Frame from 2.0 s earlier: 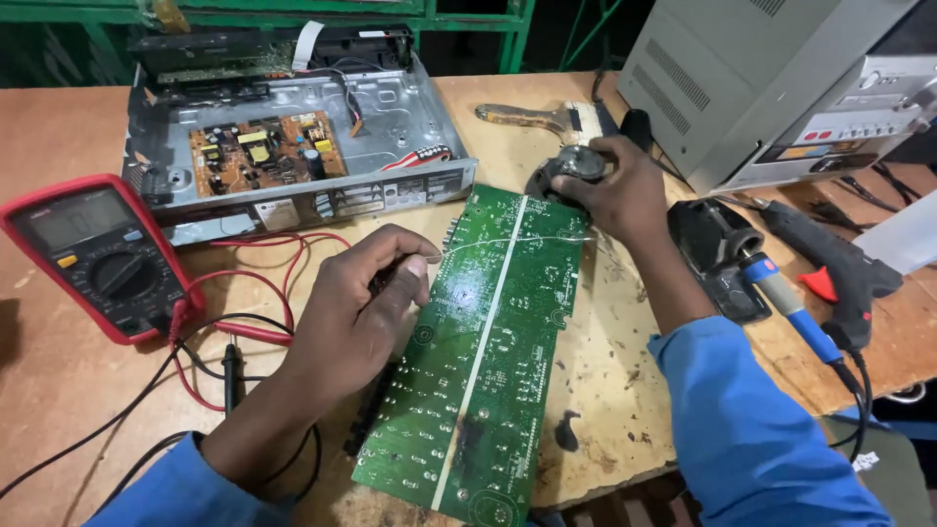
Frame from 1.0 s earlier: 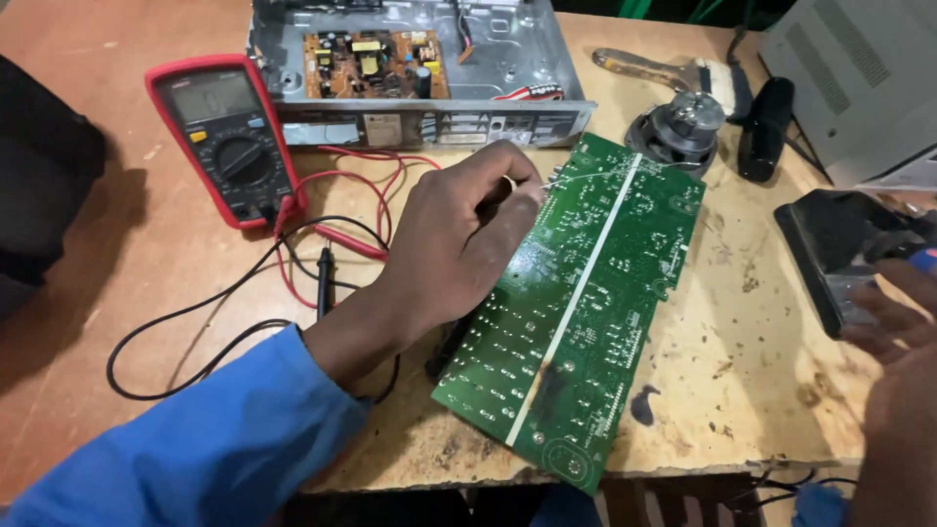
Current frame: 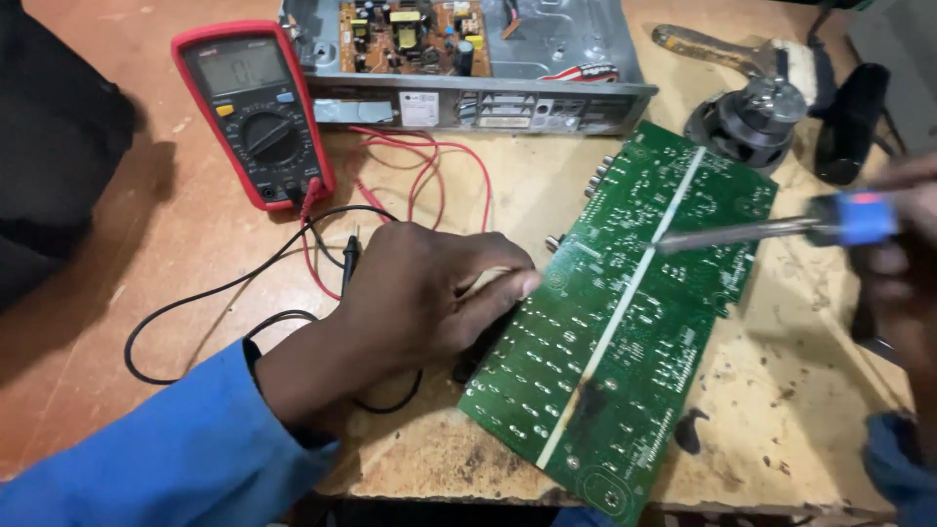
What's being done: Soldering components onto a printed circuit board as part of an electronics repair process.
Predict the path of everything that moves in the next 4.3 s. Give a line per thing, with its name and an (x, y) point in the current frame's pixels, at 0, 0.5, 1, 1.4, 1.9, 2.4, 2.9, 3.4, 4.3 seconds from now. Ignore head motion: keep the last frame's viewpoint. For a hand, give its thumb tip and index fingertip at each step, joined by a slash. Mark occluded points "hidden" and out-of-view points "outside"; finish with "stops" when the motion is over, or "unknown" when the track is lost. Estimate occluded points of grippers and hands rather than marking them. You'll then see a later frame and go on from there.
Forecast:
green circuit board: (625, 312) (625, 312) (625, 312) (637, 292) (626, 248) stops
blue and grey soldering iron: (858, 218) (746, 161) (775, 184) (800, 182) (768, 144) (784, 147) (734, 160) (715, 174) (711, 183)
thin solder wire: (601, 243) (566, 287) (574, 333) (580, 373) (487, 266) (515, 248) (541, 232) stops
left hand: (530, 279)/(530, 275) (534, 290)/(463, 307) (497, 276)/(496, 264) (582, 461)/(537, 375) (511, 340)/(506, 260) (503, 203)/(504, 184) (521, 240)/(501, 229) stops
right hand: (881, 203)/(907, 170) (793, 139)/(773, 151) (799, 150)/(775, 162) (789, 136)/(758, 153) (769, 115)/(744, 115) (779, 94)/(769, 139) (769, 127)/(738, 143) (766, 154)/(745, 165) (764, 164)/(739, 164)

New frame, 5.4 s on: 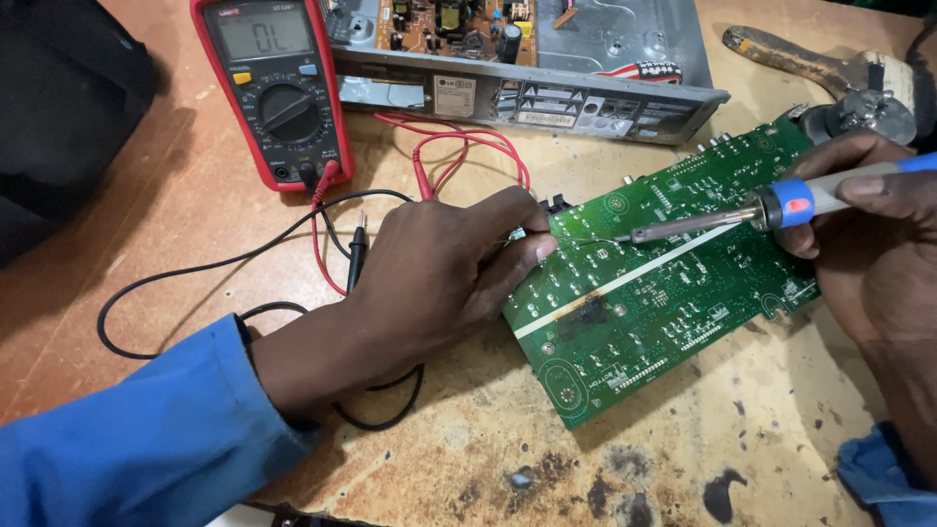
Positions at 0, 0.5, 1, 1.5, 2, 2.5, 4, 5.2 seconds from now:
thin solder wire: (571, 242) (572, 242) (572, 242) (571, 242) (572, 235) (576, 246) (579, 247) (553, 235)
left hand: (542, 242)/(534, 233) (545, 244)/(537, 234) (546, 243)/(534, 234) (544, 243)/(534, 229) (545, 239)/(532, 230) (552, 252)/(541, 239) (557, 252)/(545, 241) (537, 234)/(515, 226)
right hand: (847, 189)/(813, 185) (844, 192)/(807, 182) (851, 192)/(823, 182) (846, 192)/(821, 178) (856, 179)/(824, 183) (846, 174)/(825, 189) (864, 191)/(814, 193) (852, 165)/(836, 173)

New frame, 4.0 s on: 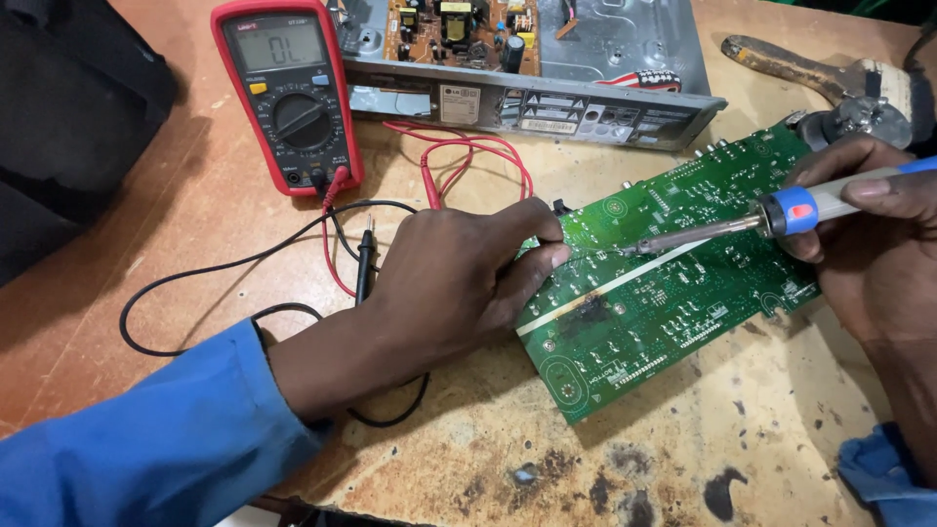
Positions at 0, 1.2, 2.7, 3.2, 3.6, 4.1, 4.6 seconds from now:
blue and grey soldering iron: (795, 211) (796, 193) (776, 210) (775, 212) (791, 201) (784, 208) (782, 208)
thin solder wire: (580, 249) (555, 237) (558, 243) stops
left hand: (559, 253)/(547, 243) (539, 236)/(518, 228) (540, 241)/(524, 231) (539, 237)/(520, 230) (539, 236)/(520, 231) (541, 241)/(523, 234) (542, 246)/(526, 233)
right hand: (857, 194)/(810, 197) (846, 169)/(832, 177) (826, 197)/(792, 182) (828, 200)/(794, 180) (838, 180)/(807, 176) (834, 181)/(807, 181) (831, 190)/(804, 183)

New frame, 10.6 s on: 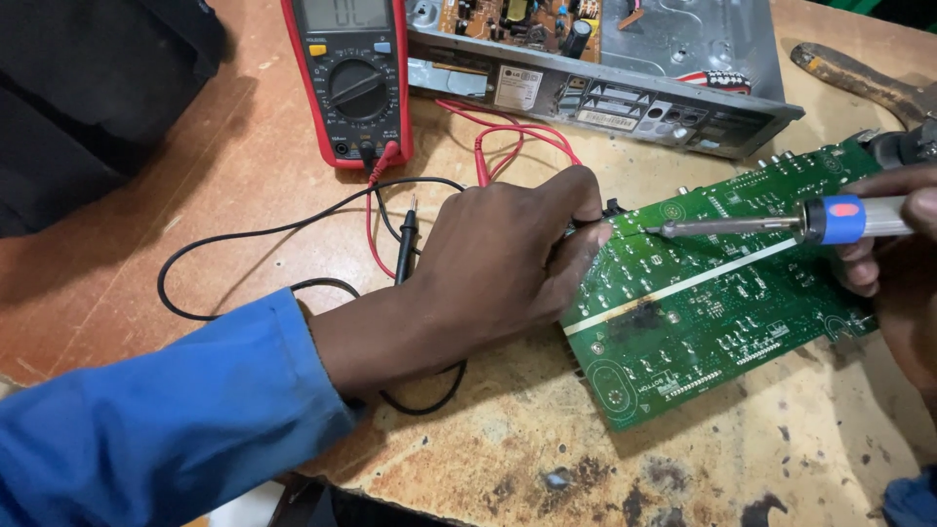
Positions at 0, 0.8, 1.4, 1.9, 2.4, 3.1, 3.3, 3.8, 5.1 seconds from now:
blue and grey soldering iron: (842, 220) (884, 209) (858, 162) (895, 119) (931, 76) (832, 190) (833, 191) (833, 195) (820, 246)
thin solder wire: (619, 234) (615, 216) hidden hidden hidden (615, 207) (614, 208) (610, 211) (607, 212)
left hand: (598, 230)/(578, 221) (596, 205)/(575, 213) (575, 185)/(564, 198) (578, 190)/(562, 198) (578, 201)/(560, 211) (598, 205)/(576, 214) (597, 208)/(576, 215) stops
right hand: (898, 197)/(854, 198) (923, 193)/(876, 183) (914, 130)/(865, 153) unknown

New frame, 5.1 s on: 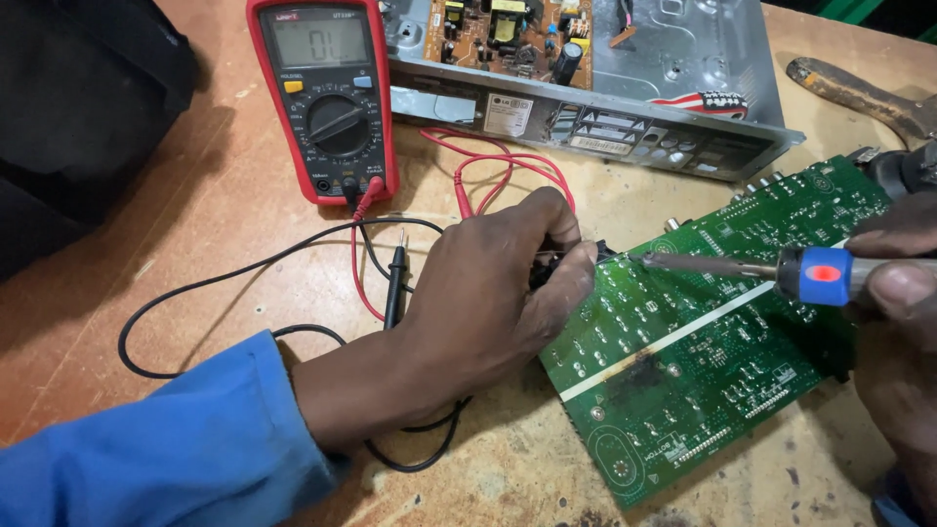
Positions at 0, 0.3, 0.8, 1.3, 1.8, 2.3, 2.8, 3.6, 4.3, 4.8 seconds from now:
blue and grey soldering iron: (824, 275) (816, 287) (839, 284) (847, 278) (846, 268) (846, 264) (893, 249) (858, 261) (825, 297) (824, 295)
right hand: (883, 271)/(861, 251) (874, 292)/(855, 260) (894, 299)/(892, 265) (904, 282)/(883, 250) (897, 263)/(874, 243) (905, 246)/(876, 252) (886, 259)/(833, 250) (910, 251)/(878, 240) (883, 319)/(868, 271) (882, 311)/(866, 266)

